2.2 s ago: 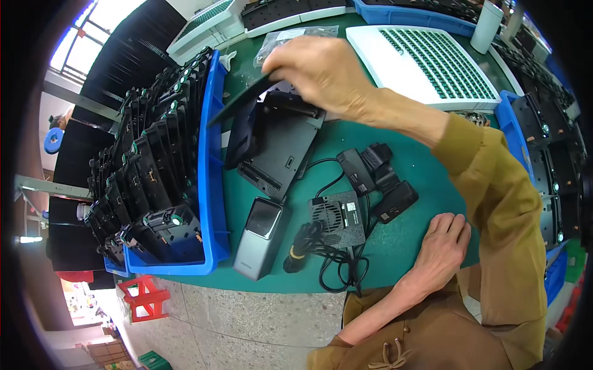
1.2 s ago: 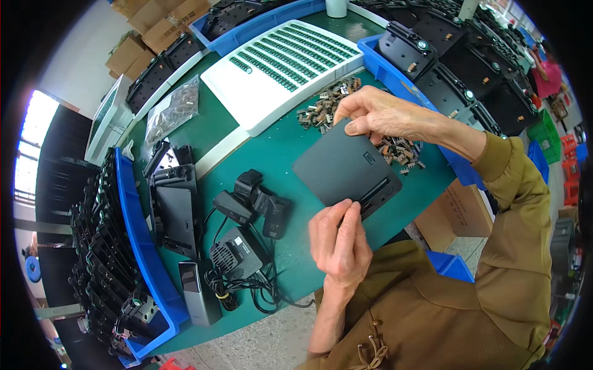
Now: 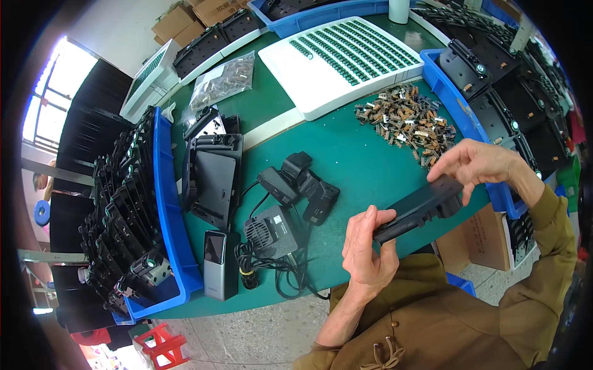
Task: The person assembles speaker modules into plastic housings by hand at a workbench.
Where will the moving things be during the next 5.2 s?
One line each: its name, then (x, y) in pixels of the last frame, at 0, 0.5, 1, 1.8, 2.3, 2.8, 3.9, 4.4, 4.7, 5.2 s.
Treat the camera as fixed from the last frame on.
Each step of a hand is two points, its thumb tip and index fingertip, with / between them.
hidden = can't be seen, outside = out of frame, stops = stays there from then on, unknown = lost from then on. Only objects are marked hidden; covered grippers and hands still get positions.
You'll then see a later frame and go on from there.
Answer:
black plastic housing plate: (419, 207) (408, 202) (406, 209) stops
round green speaker module: hidden hidden hidden hidden (309, 55) (311, 55) (390, 165) stops
left hand: (395, 224)/(367, 204) (384, 210)/(361, 184) (379, 210)/(366, 182) (390, 215)/(382, 185) unknown
right hand: (449, 180)/(435, 181) (439, 203)/(454, 216) (429, 210)/(446, 220) (316, 56)/(309, 53) (316, 55)/(310, 54) (312, 53)/(313, 50) (394, 167)/(395, 162) (400, 165)/(396, 159) (399, 171)/(397, 166) (400, 171)/(397, 160)

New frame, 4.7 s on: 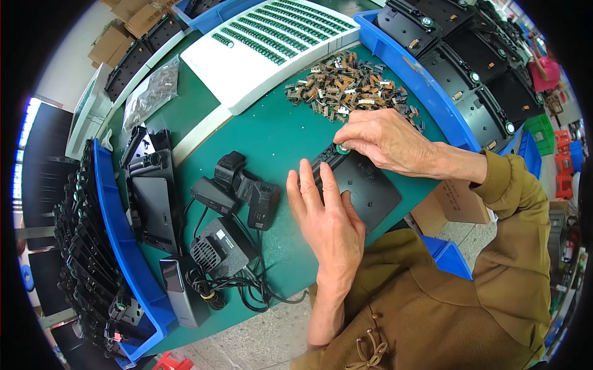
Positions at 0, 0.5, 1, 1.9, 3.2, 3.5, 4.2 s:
small brown slide switch: hidden hidden hidden hidden (318, 102) (326, 116) (362, 154)
right hand: (348, 148)/(345, 143) (349, 148)/(343, 137) (353, 142)/(341, 135) (349, 120)/(340, 111) (318, 99)/(315, 100) (329, 116)/(322, 116) (369, 155)/(365, 152)

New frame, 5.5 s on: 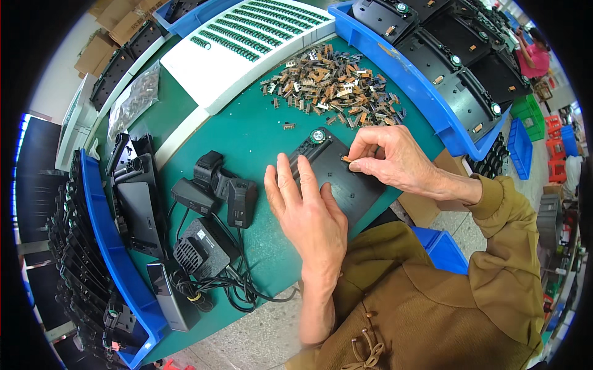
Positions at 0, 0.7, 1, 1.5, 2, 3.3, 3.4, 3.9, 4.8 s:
black plastic housing plate: (341, 179) (341, 179) (341, 179) (341, 179) (341, 179) (433, 131) (443, 127) (519, 53) (476, 33)
small brown slide switch: (347, 159) (349, 160) (351, 161) (353, 162) (501, 42) stops
right hand: (354, 167)/(357, 161) (358, 167)/(360, 161) (356, 166)/(350, 157) (359, 169)/(354, 159) (343, 150)/(324, 131) (439, 88)/(440, 76) (450, 84)/(451, 70) unknown

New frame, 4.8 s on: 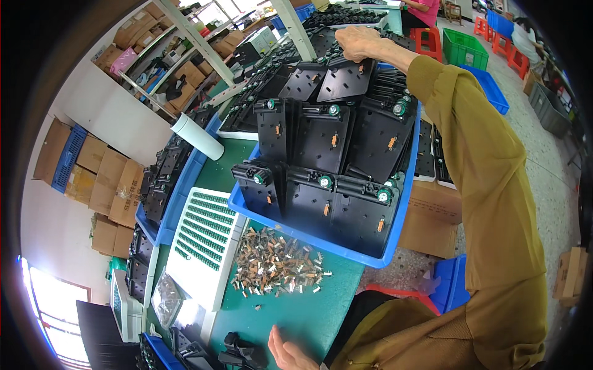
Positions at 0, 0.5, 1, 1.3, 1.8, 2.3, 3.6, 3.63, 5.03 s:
black plastic housing plate: (193, 369) (193, 369) (193, 369) (193, 369) (193, 369) (193, 369) outside outside (300, 324)
left hand: (285, 343)/(277, 331) (287, 342)/(277, 329) (288, 341)/(277, 329) (288, 339)/(279, 327) (297, 334)/(286, 326) (316, 323)/(296, 316) (325, 312)/(305, 300) (324, 313)/(304, 301) (299, 333)/(278, 326)
right hand: (359, 53)/(355, 48) (357, 63)/(351, 59) (355, 59)/(349, 53) (327, 54)/(324, 47) (231, 297)/(226, 293) (216, 322)/(213, 320) (193, 361)/(191, 368) (191, 362)/(189, 369) (290, 312)/(294, 301)

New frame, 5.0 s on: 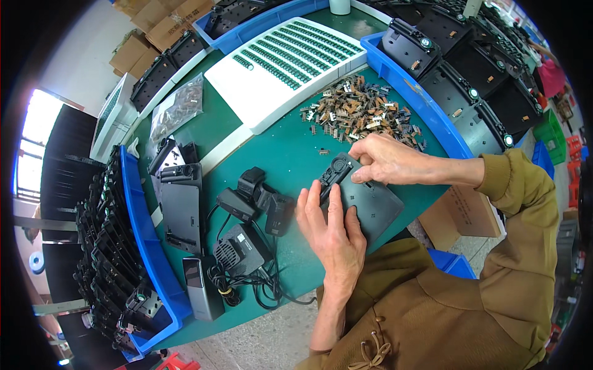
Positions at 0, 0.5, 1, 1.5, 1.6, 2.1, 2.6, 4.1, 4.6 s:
black plastic housing plate: (364, 199) (365, 206) (369, 210) stops
round green speaker module: hidden hidden hidden (253, 64) (254, 64) (253, 66) (302, 129) (346, 172) (346, 171)
left hand: (347, 211)/(337, 187) (341, 216)/(340, 186) (346, 217)/(347, 187) (349, 224)/(349, 188) (349, 224)/(349, 188) (352, 222)/(351, 190) (345, 212)/(342, 186) (345, 209)/(340, 184) (346, 207)/(341, 185)
right hand: (356, 179)/(361, 172) (350, 162)/(353, 154) (260, 66)/(253, 64) (260, 63)/(253, 63) (261, 62)/(255, 63) (253, 63)/(252, 59) (304, 128)/(298, 125) (354, 178)/(349, 166) (354, 174)/(352, 162)

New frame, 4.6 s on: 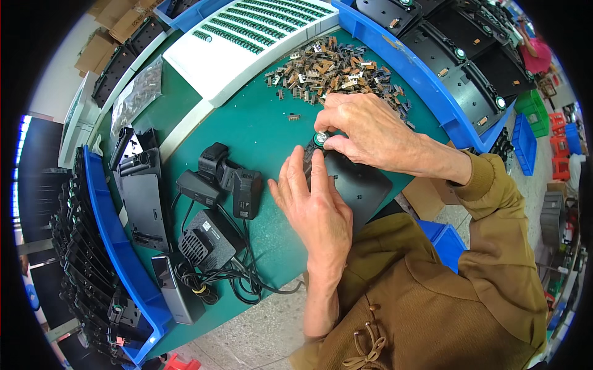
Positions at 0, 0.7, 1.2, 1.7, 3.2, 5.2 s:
small brown slide switch: hidden hidden hidden hidden (349, 151) (349, 165)
right hand: (331, 140)/(328, 128) (339, 133)/(331, 122) (331, 139)/(323, 133) (327, 139)/(324, 128) (362, 159)/(342, 145) (364, 170)/(354, 164)

